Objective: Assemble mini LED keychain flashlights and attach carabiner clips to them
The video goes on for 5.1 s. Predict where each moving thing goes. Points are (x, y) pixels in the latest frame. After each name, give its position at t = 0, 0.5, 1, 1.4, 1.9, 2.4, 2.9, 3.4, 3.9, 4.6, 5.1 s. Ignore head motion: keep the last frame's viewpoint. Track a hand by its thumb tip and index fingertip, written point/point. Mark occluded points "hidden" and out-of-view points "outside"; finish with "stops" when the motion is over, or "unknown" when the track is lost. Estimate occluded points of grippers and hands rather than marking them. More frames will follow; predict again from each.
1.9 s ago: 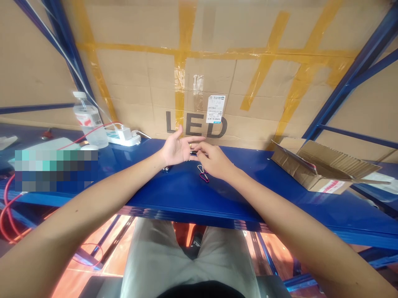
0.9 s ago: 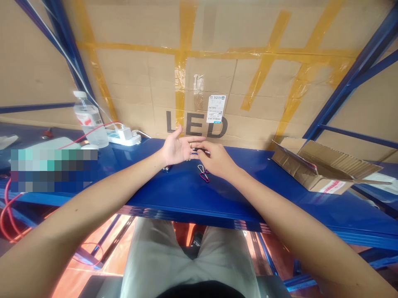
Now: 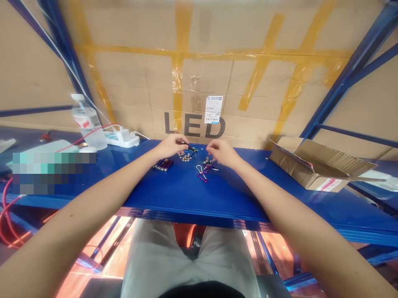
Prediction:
purple mini flashlight body: (169, 165) (169, 165) (169, 165) (169, 165) (169, 165) (177, 157) (193, 136) (187, 141) (186, 143) (187, 142) (191, 143)
small silver button battery: hidden hidden hidden hidden hidden hidden hidden hidden hidden (189, 161) (198, 144)
left hand: (190, 147)/(189, 145) (186, 146)/(181, 144) (185, 149)/(183, 149) (170, 138)/(170, 141) (171, 152)/(176, 153) (179, 164)/(182, 163) (194, 129)/(197, 129) (189, 141)/(189, 141) (189, 145)/(193, 144) (191, 142)/(191, 140) (195, 145)/(195, 143)
right hand: (208, 150)/(207, 151) (213, 149)/(212, 152) (213, 150)/(213, 154) (209, 151)/(208, 155) (214, 150)/(213, 154) (211, 153)/(210, 158) (214, 152)/(211, 152) (213, 157)/(210, 158) (206, 157)/(203, 160) (192, 162)/(189, 163) (200, 146)/(197, 147)

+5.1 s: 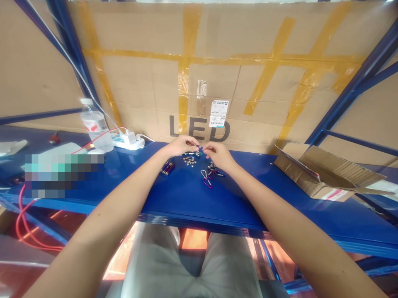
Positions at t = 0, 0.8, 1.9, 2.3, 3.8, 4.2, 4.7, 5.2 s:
purple mini flashlight body: (196, 148) (201, 148) (203, 150) (209, 150) (210, 155) stops
left hand: (200, 151)/(200, 148) (206, 154)/(207, 152) (203, 153)/(206, 151) (205, 150)/(205, 146) (194, 163)/(196, 164) (203, 153)/(203, 153) (208, 153)/(209, 157) (207, 154)/(209, 157)

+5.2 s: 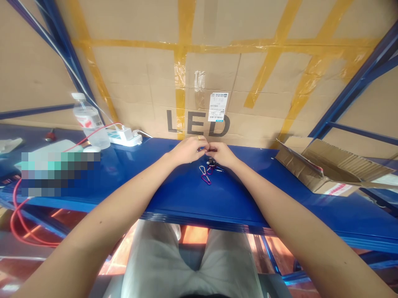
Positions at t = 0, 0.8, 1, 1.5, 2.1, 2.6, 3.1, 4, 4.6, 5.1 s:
purple mini flashlight body: (210, 149) (208, 147) (209, 148) (206, 151) (207, 143) (199, 155) (199, 155) (205, 149) stops
small silver button battery: hidden hidden hidden hidden hidden hidden (188, 150) (204, 147) hidden hidden
left hand: (205, 149)/(208, 152) (192, 167)/(193, 165) (191, 166)/(191, 166) (190, 164)/(193, 162) (188, 163)/(191, 162) (185, 153)/(186, 154) (185, 153)/(187, 154) (204, 147)/(205, 149) (205, 149)/(205, 153) (196, 145)/(196, 146)
right hand: (206, 153)/(205, 154) (201, 151)/(200, 147) (202, 151)/(200, 149) (200, 156)/(198, 152) (201, 147)/(202, 146) (195, 159)/(196, 160) (197, 163)/(202, 162) (205, 153)/(207, 157) (203, 153)/(210, 158) (205, 153)/(204, 157)

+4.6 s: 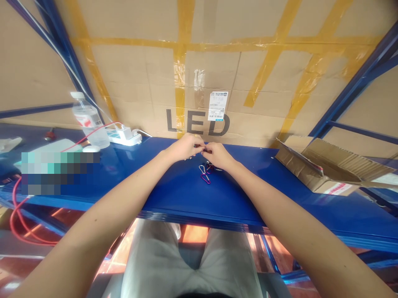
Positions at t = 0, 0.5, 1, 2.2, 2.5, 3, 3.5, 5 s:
left hand: (204, 148)/(204, 152) (196, 144)/(196, 145) (190, 163)/(192, 163) (192, 165)/(190, 164) (190, 164)/(190, 163) (189, 164)/(190, 165) (194, 161)/(197, 162) (206, 146)/(207, 144)
right hand: (203, 152)/(210, 157) (205, 153)/(203, 156) (201, 158)/(200, 160) (197, 155)/(199, 157) (199, 156)/(201, 157) (205, 148)/(207, 148) (207, 151)/(204, 149) (208, 150)/(208, 145)

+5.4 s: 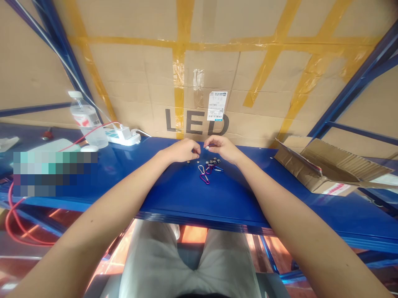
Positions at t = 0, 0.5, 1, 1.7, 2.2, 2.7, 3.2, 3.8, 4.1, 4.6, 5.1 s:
left hand: (198, 156)/(201, 156) (196, 162)/(196, 163) (209, 148)/(208, 149) (209, 149)/(210, 153) (208, 149)/(212, 152) (207, 150)/(207, 148) (204, 144)/(205, 144) (207, 144)/(208, 143) (200, 149)/(202, 145) (199, 145)/(202, 139) (204, 142)/(206, 143)

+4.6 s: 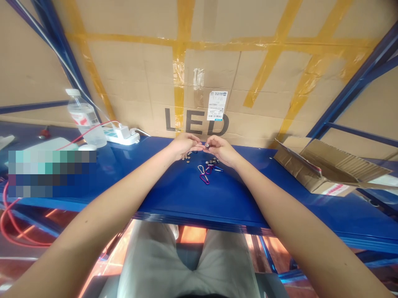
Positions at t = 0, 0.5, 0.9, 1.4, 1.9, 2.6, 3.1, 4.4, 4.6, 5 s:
purple mini flashlight body: (206, 147) (207, 145) (206, 146) (209, 143) (206, 150) (205, 149) (207, 148) (204, 147) (197, 142) (197, 142)
left hand: (198, 145)/(202, 139) (204, 142)/(206, 143) (205, 144)/(205, 145) (197, 142)/(199, 143) (187, 163)/(190, 164) (205, 148)/(204, 149) (208, 150)/(204, 150) (205, 144)/(204, 144) (199, 137)/(200, 137) (199, 141)/(201, 140)
right hand: (208, 151)/(208, 144) (207, 150)/(208, 143) (206, 149)/(208, 144) (209, 147)/(212, 141) (206, 154)/(202, 149) (205, 153)/(204, 148) (207, 153)/(207, 146) (202, 150)/(206, 143) (208, 155)/(208, 150) (213, 162)/(209, 164)

